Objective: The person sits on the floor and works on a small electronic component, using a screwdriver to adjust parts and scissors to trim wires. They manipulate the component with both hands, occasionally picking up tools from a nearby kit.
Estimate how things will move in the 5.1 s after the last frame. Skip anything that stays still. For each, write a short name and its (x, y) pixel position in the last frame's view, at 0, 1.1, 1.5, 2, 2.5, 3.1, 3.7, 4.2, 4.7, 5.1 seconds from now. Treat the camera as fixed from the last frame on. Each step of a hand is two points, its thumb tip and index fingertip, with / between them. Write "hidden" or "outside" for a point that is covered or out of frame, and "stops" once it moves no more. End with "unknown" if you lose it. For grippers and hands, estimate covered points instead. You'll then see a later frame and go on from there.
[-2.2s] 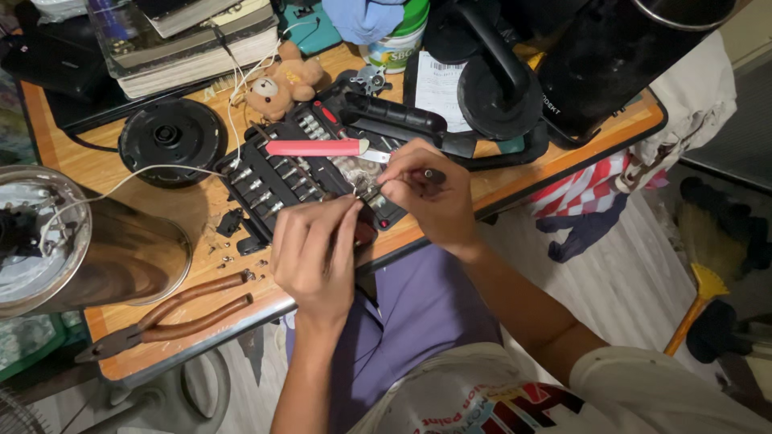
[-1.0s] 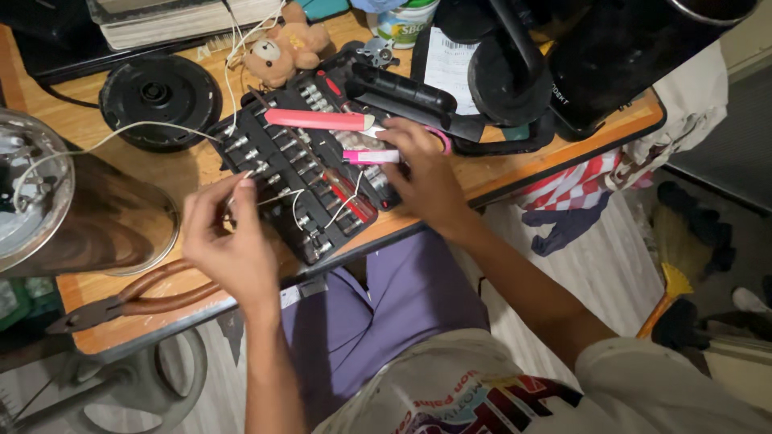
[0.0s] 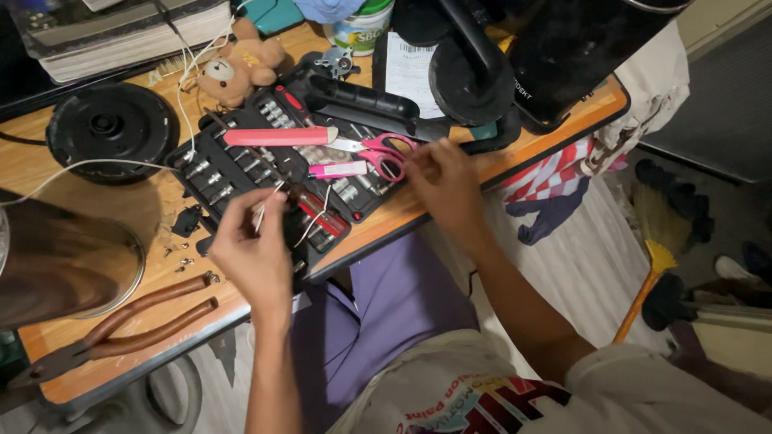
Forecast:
bundle of thin white wires: (265, 207) (300, 211) (262, 228) (230, 228) (245, 210) (267, 197) (259, 196) (277, 168) (287, 161) (286, 162)
black plastic kettle handle: (362, 101) (362, 101) (362, 101) (370, 91) (424, 20) (262, 77) stops
slim metal tool with dark grip: hidden hidden hidden hidden hidden hidden (354, 88) (337, 120) (319, 141) (312, 146)
left hand: (276, 194)/(274, 191) (308, 192)/(304, 186) (265, 226)/(261, 223) (235, 219)/(231, 221) (249, 206)/(245, 205) (272, 183)/(267, 180) (265, 175)/(266, 169) (270, 160)/(274, 168) (276, 155)/(274, 164) (284, 161)/(273, 168)
right hand: (405, 165)/(415, 161) (386, 192)/(390, 189) (421, 198)/(424, 193) (396, 130)/(407, 83) (430, 18)/(443, 1) (365, 100)/(366, 99) (366, 89)/(376, 86) (360, 113)/(342, 111) (333, 140)/(320, 133) (328, 148)/(311, 137)

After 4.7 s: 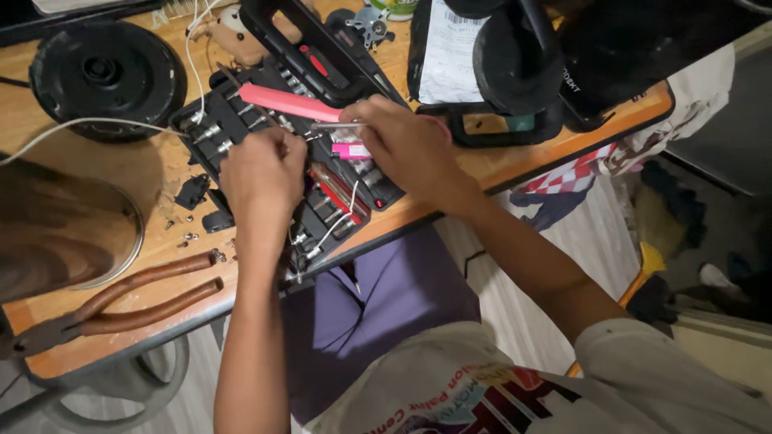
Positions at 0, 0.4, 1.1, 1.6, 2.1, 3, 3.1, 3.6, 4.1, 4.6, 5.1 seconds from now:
bundle of thin white wires: (304, 141) (302, 141) (297, 137) (297, 142) (286, 155) (304, 158) stops
slim metal tool with dark grip: (346, 125) (337, 130) (337, 122) (347, 120) (408, 73) (344, 144) (344, 144) (349, 136) (348, 135) stops
left hand: (293, 134)/(288, 142) (300, 140)/(287, 147) (298, 142)/(283, 148) (296, 144)/(283, 148) (297, 143)/(293, 142) (312, 152)/(305, 153) stops
right hand: (362, 126)/(347, 117) (354, 134)/(337, 120) (355, 130)/(336, 118) (362, 123)/(346, 112) (419, 72)/(415, 67) (369, 153)/(348, 138) (369, 152)/(349, 138) (371, 140)/(356, 129) (369, 136)/(350, 129) (368, 135)/(347, 125) (360, 139)/(344, 134)

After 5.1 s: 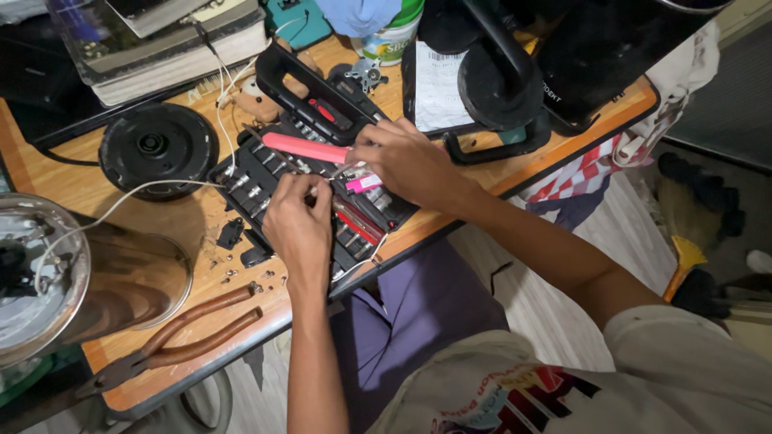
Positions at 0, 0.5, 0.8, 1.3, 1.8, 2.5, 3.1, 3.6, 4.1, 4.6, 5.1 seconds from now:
bundle of thin white wires: (322, 184) (320, 187) (315, 184) (314, 184) (313, 190) (312, 190) (309, 193) (310, 193) (309, 192) (324, 187) (332, 184)
slim metal tool with dark grip: (350, 166) (350, 167) (361, 148) (359, 155) (356, 155) (351, 162) (372, 143) (410, 121) (418, 114) (394, 150) (377, 158)
right hand: (365, 166)/(351, 164) (368, 167)/(353, 164) (379, 147)/(359, 142) (384, 159)/(359, 147) (383, 160)/(358, 147) (379, 165)/(356, 156) (394, 145)/(372, 136) (428, 117)/(415, 111) (427, 108)/(426, 111) (388, 156)/(384, 145) (354, 165)/(359, 160)

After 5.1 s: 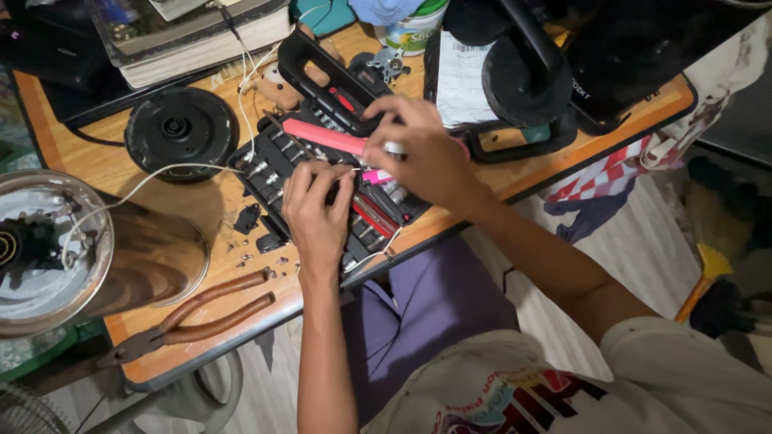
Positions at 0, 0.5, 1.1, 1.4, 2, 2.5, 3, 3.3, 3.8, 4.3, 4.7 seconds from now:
bundle of thin white wires: (349, 174) (350, 173) (350, 172) (353, 171) (322, 165) (315, 118) (305, 102) (300, 105) (302, 113) (317, 105) (321, 106)
slim metal tool with dark grip: (394, 148) (389, 157) (396, 147) (393, 150) (406, 128) (422, 121) hidden hidden hidden (357, 192) (357, 192)
left hand: (350, 175)/(344, 169) (351, 175)/(346, 170) (350, 174)/(345, 169) (351, 174)/(346, 169) (327, 159)/(324, 161) (321, 89)/(323, 96) (313, 71)/(312, 89) (308, 73)/(304, 88) (310, 85)/(310, 97) (314, 104)/(323, 111) (318, 103)/(324, 114)
right hand: (371, 155)/(376, 151) (366, 166)/(369, 160) (374, 152)/(371, 147) (372, 163)/(372, 161) (398, 123)/(393, 126) (341, 78)/(322, 87) (335, 62)/(310, 78) (322, 63)/(313, 67) (327, 78)/(323, 78) (333, 87)/(327, 78) (332, 91)/(329, 83)

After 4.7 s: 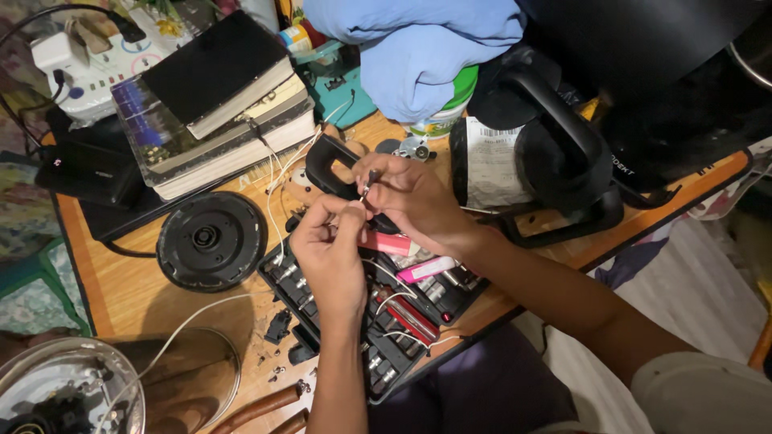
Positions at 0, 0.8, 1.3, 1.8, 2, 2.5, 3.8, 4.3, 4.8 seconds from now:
bundle of thin white wires: (359, 207) (357, 211) (356, 228) (348, 230) (347, 233) (348, 232) (351, 210) (344, 215) (342, 218)
left hand: (356, 204)/(362, 214) (361, 205)/(363, 219) (369, 207)/(363, 217) (360, 204)/(358, 205) (359, 206)/(356, 209) (359, 209)/(358, 214) (352, 202)/(360, 204) (354, 199)/(356, 196) (354, 200)/(353, 198)

